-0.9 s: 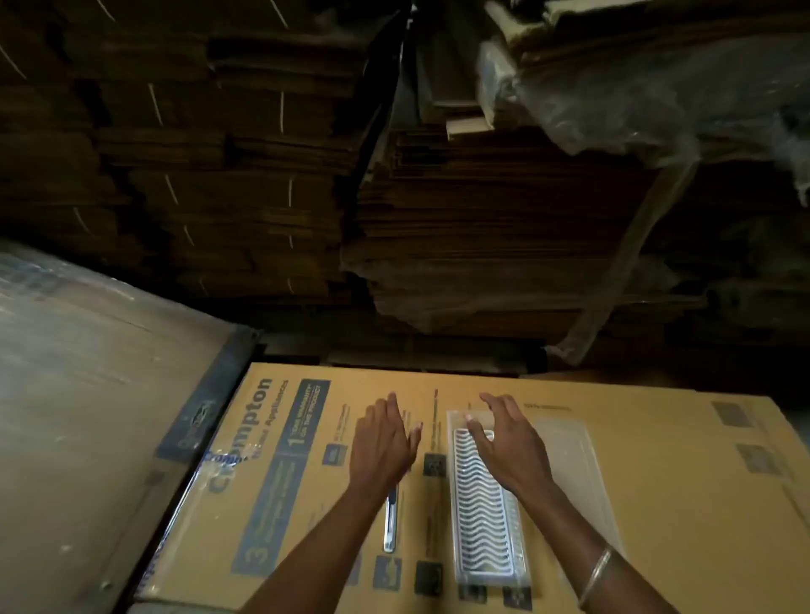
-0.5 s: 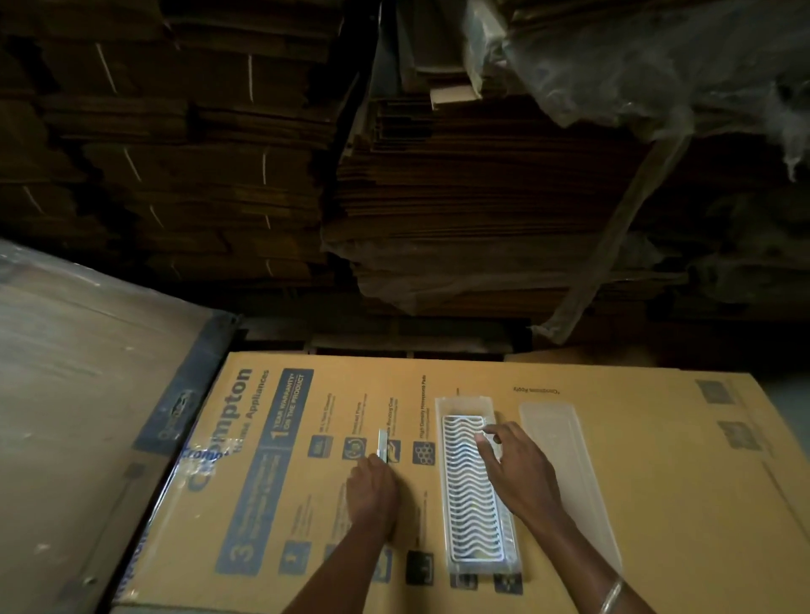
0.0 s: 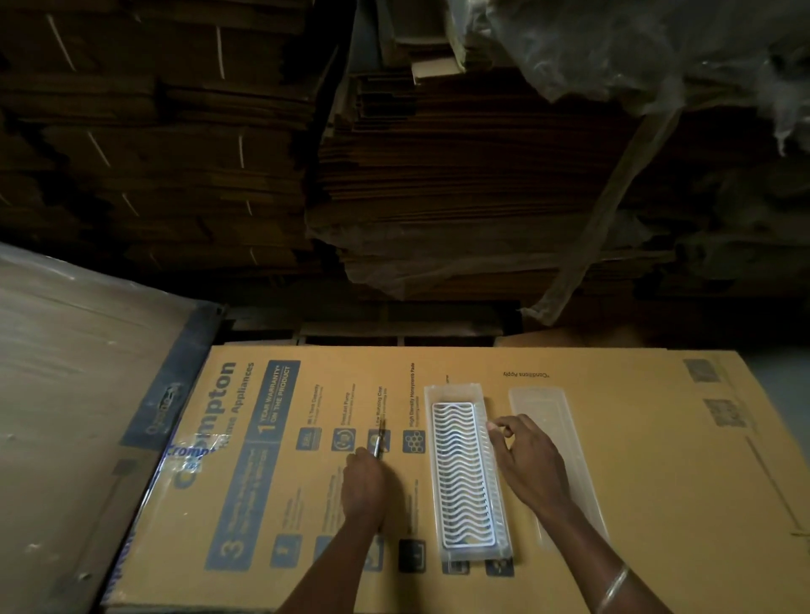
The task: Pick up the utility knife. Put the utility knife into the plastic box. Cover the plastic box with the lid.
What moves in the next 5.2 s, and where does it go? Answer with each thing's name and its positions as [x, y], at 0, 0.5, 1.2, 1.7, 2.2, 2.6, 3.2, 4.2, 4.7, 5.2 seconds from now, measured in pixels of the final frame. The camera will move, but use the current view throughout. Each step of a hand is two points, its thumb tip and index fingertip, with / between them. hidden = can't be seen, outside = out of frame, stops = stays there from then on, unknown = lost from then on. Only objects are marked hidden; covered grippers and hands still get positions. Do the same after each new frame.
metal utility knife: [378, 461] [387, 429] [406, 432] [415, 432] [466, 447] [466, 461] [467, 469] hidden hidden [463, 479]
translucent plastic lid: [561, 461] [561, 461] [561, 461] [561, 461] [561, 461] [561, 461] [558, 462] [463, 465] stops
left hand: [370, 463]/[369, 463] [390, 432]/[392, 434] [407, 435]/[401, 401] [415, 427]/[420, 405] [457, 439]/[459, 450] [458, 453]/[456, 450] [455, 447]/[456, 443] [447, 545]/[432, 531] [441, 572]/[430, 536] [443, 568]/[430, 496]
right hand: [493, 427]/[493, 427] [503, 421]/[501, 423] [500, 412]/[497, 413] [504, 411]/[500, 410] [536, 417]/[532, 423] [562, 450]/[561, 460] [524, 486]/[571, 453] [426, 488]/[468, 428] [425, 487]/[471, 427] [477, 463]/[475, 418]

